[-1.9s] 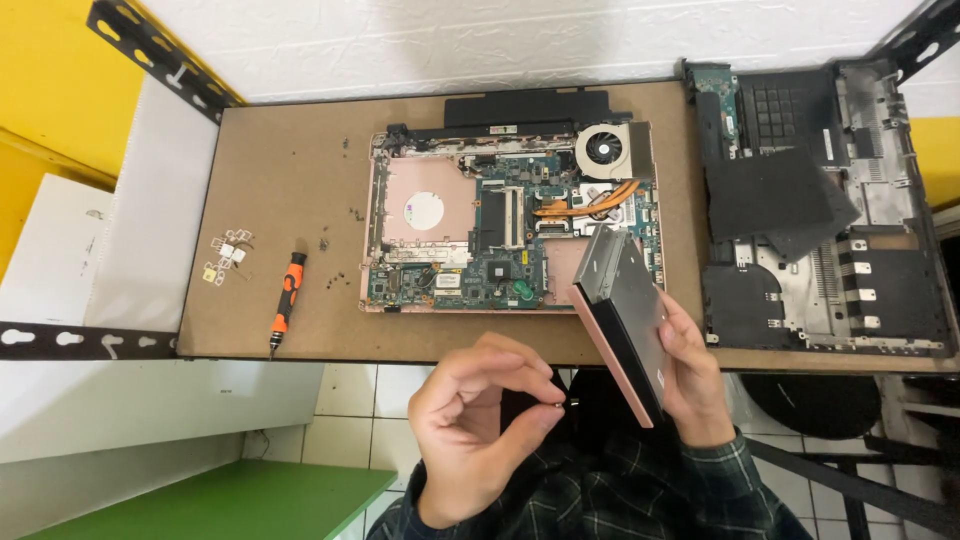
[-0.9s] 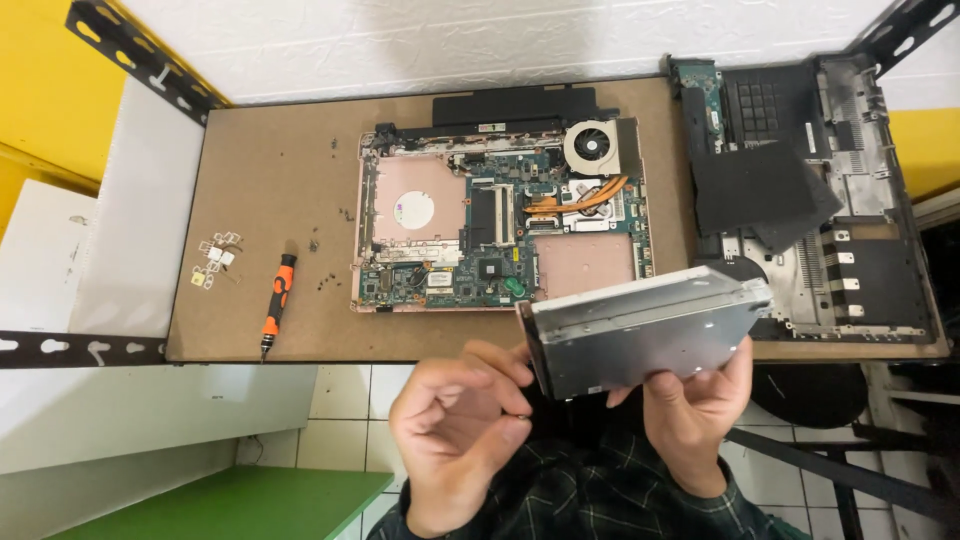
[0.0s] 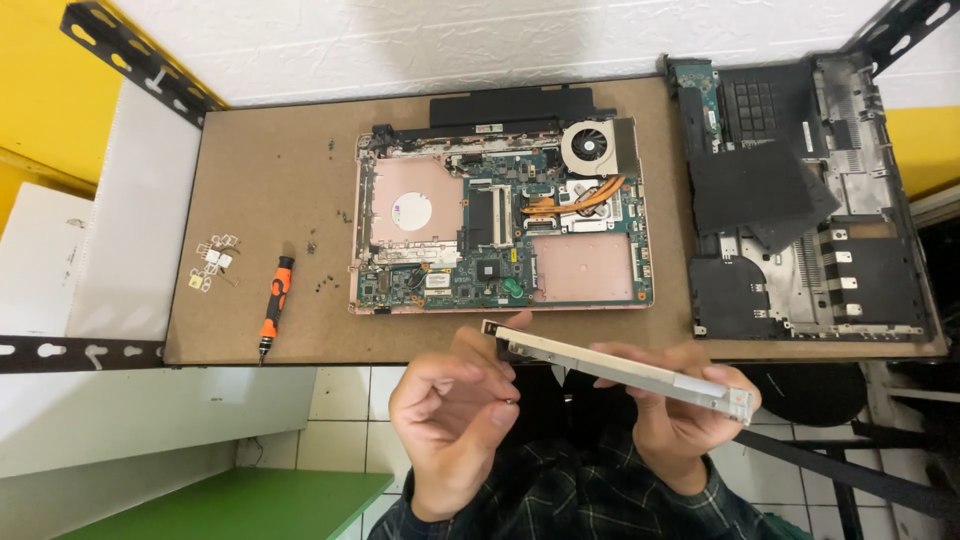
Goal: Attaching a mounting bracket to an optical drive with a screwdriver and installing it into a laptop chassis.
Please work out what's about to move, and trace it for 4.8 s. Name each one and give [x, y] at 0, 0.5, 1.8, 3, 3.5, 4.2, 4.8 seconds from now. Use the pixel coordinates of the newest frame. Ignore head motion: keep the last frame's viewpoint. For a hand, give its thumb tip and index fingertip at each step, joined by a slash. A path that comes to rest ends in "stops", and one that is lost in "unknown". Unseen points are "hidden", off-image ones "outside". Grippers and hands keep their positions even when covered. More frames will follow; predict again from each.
silver optical drive with pink bezel: [618, 370] [605, 373] [561, 348] [558, 388] [556, 392] [565, 400] [575, 403]
tiny screw: [513, 401] [518, 403] [491, 388] hidden hidden hidden hidden
left hand: [511, 401]/[482, 378] [517, 406]/[486, 382] [493, 387]/[483, 388] [439, 355]/[436, 355] [436, 351]/[429, 351] [442, 359]/[436, 363] [453, 363]/[447, 368]
right hand: [638, 380]/[700, 374] [619, 387]/[636, 348] [611, 379]/[576, 362] [598, 426]/[588, 368] [596, 434]/[588, 374] [608, 437]/[597, 383] [631, 455]/[612, 399]

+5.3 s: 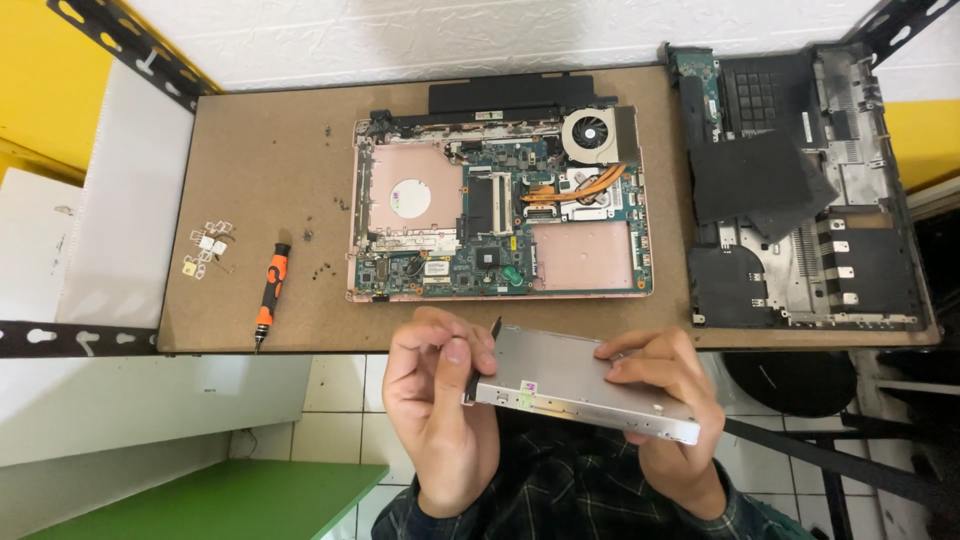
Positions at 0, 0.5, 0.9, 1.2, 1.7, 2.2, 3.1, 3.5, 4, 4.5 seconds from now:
silver optical drive with pink bezel: [578, 382] [591, 379] [600, 376] [601, 377] [619, 389] [615, 389] [611, 392] [589, 386] stops
left hand: [459, 342]/[454, 347] [472, 344]/[467, 353] [480, 356]/[471, 364] [484, 368]/[471, 377] [498, 351]/[490, 355] [495, 361]/[486, 366] [491, 371]/[487, 380] [480, 342]/[472, 351] [477, 350]/[469, 364] [489, 335]/[476, 339]
right hand: [637, 421]/[614, 376] [652, 414]/[628, 365] [665, 408]/[631, 364] [670, 408]/[631, 371] [674, 423]/[656, 377] [671, 419]/[654, 382] [640, 416]/[651, 385] [614, 426]/[636, 390] [614, 427]/[639, 394] [663, 357]/[642, 333]

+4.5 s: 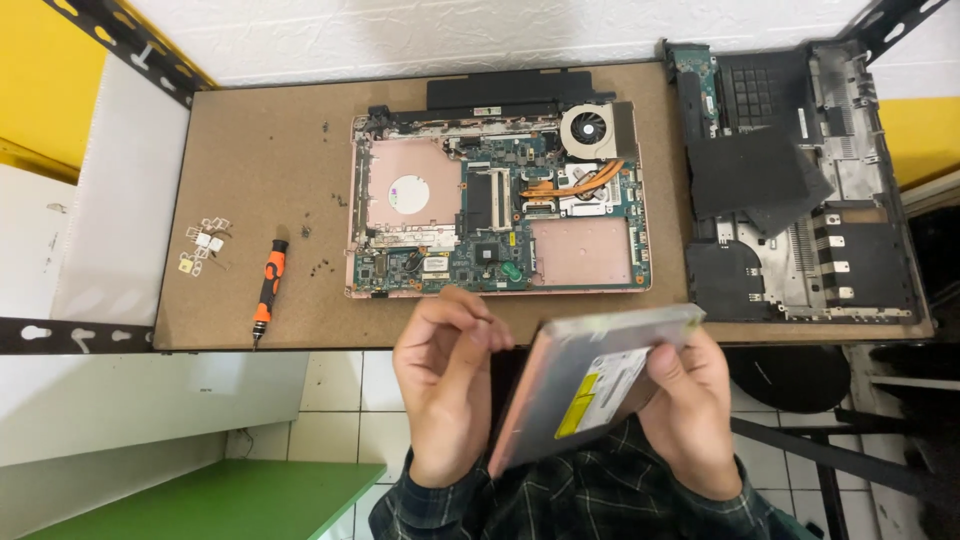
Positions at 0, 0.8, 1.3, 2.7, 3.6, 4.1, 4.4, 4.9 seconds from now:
silver optical drive with pink bezel: [588, 386] [563, 357] [562, 357] [585, 358] [603, 338] [598, 331] [590, 332] [520, 380]
tiny screw: hidden hidden hidden hidden hidden [520, 361] [516, 382] [426, 358]
left hand: [490, 329]/[477, 332] [473, 368]/[476, 383] [464, 375]/[473, 394] [466, 343]/[448, 348] [485, 345]/[489, 345] [518, 360]/[504, 356] [512, 378]/[478, 366] [431, 383]/[404, 391]
right hand: [662, 351]/[641, 328] [611, 344]/[562, 312] [601, 354]/[584, 293] [659, 348]/[625, 332] [642, 350]/[591, 340] [632, 344]/[602, 347] [629, 339]/[597, 330] [552, 371]/[529, 359]

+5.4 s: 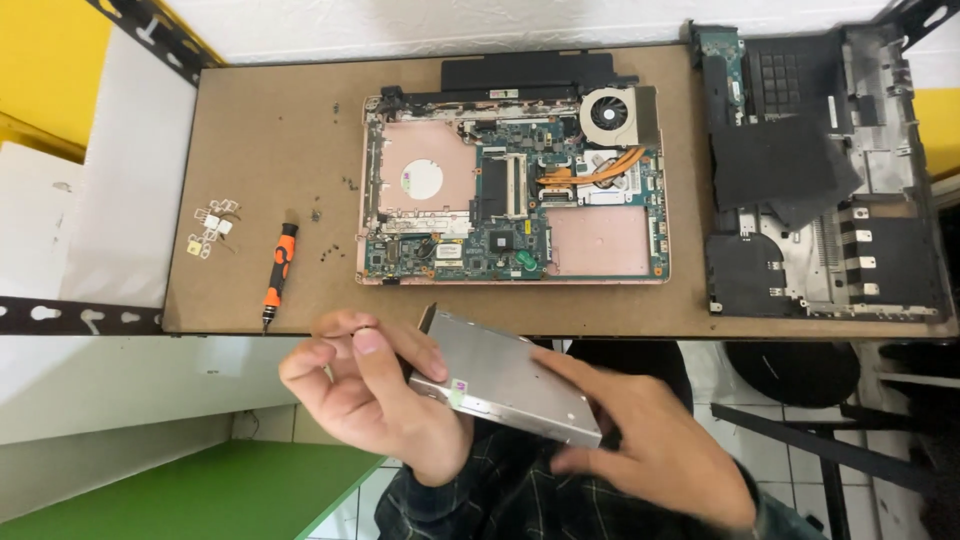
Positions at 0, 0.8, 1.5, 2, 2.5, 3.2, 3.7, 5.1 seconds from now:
silver optical drive with pink bezel: [502, 378] [591, 394] [613, 359] [614, 363] [606, 324] [621, 332] [575, 402] [561, 413]
tiny screw: [365, 327] [462, 362] [489, 406] [505, 364] hidden hidden hidden hidden
left hand: [363, 330]/[343, 348] [459, 368]/[408, 358] [482, 407]/[435, 408] [503, 362]/[483, 363] [480, 360]/[461, 360] [481, 355]/[462, 360] [468, 300]/[454, 303] [470, 304]/[459, 311]
right hand: [542, 465]/[535, 343] [631, 441]/[633, 392] [694, 375]/[678, 344] [714, 358]/[674, 336] [690, 322]/[654, 279] [699, 371]/[692, 317] [608, 443]/[617, 404] [619, 465]/[611, 436]

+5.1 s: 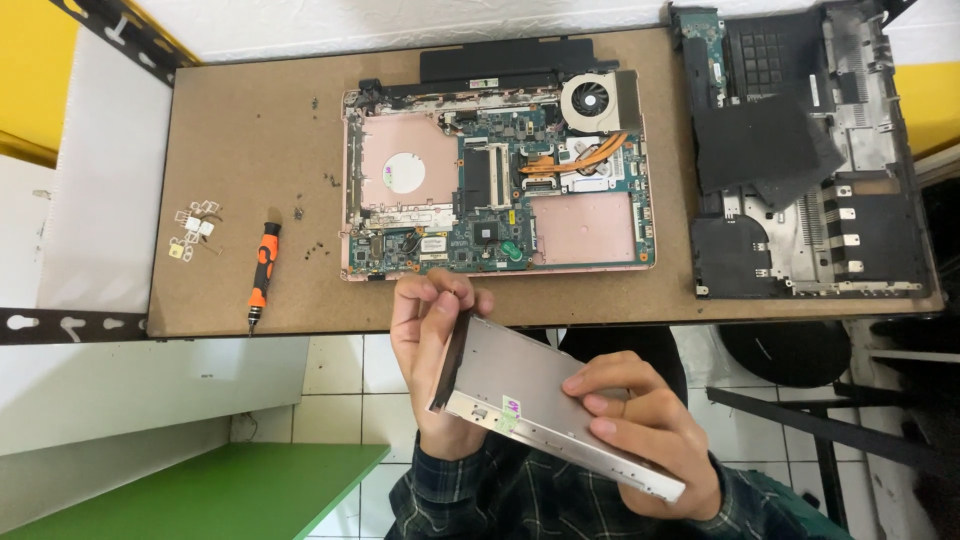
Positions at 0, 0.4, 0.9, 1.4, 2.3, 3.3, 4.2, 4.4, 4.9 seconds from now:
silver optical drive with pink bezel: [543, 402] [545, 399] [580, 344] [578, 369] [584, 389] [581, 377] [550, 287] [538, 280] [539, 278]
tiny screw: hidden hidden hidden [440, 332] [551, 344] hidden hidden hidden [546, 251]
left hand: [450, 295]/[438, 303] [449, 296]/[434, 304] [461, 331]/[440, 349] [445, 340]/[421, 354] [544, 343]/[496, 321] [544, 348]/[560, 348] [542, 275]/[525, 260] [546, 269]/[515, 247] [546, 256]/[523, 228]
right hand: [603, 452]/[593, 422] [605, 439]/[595, 414] [663, 354]/[691, 300] [655, 386]/[663, 338] [627, 425]/[618, 365] [604, 422]/[596, 364] [575, 311]/[581, 269] [566, 305]/[596, 259] [568, 303]/[598, 263]

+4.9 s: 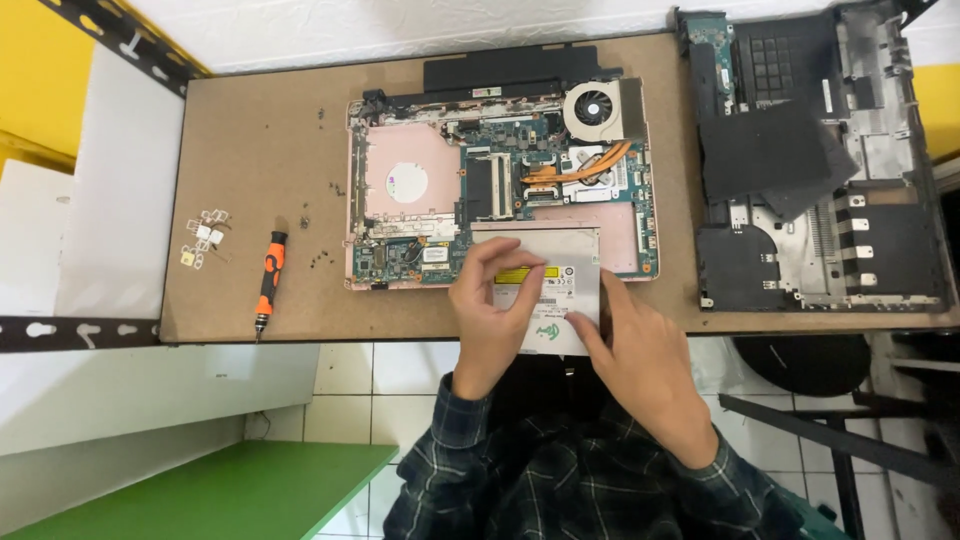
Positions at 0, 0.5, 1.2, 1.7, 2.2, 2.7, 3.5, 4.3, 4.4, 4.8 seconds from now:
silver optical drive with pink bezel: [537, 289] [542, 298] [542, 298] [542, 298] [542, 298] [559, 297] [587, 270] stops
tiny screw: [543, 264] [556, 279] [552, 275] [549, 271] [555, 264] hidden hidden [611, 340] [611, 342] [609, 358]
left hand: [544, 268]/[520, 241] [551, 282]/[526, 249] [555, 280]/[527, 236] [552, 278]/[521, 237] [524, 275]/[518, 261] [516, 290]/[494, 283] [545, 281]/[521, 266] [605, 344]/[600, 337] [605, 346]/[605, 342] [608, 366]/[608, 359]
right hand: [566, 315]/[598, 274] [556, 292]/[554, 271] [564, 257]/[554, 275] [558, 257]/[550, 274] [554, 253]/[552, 262] [596, 246]/[592, 251] [683, 301]/[670, 296] [606, 338]/[613, 338] [607, 336]/[615, 343] [605, 345]/[614, 355]

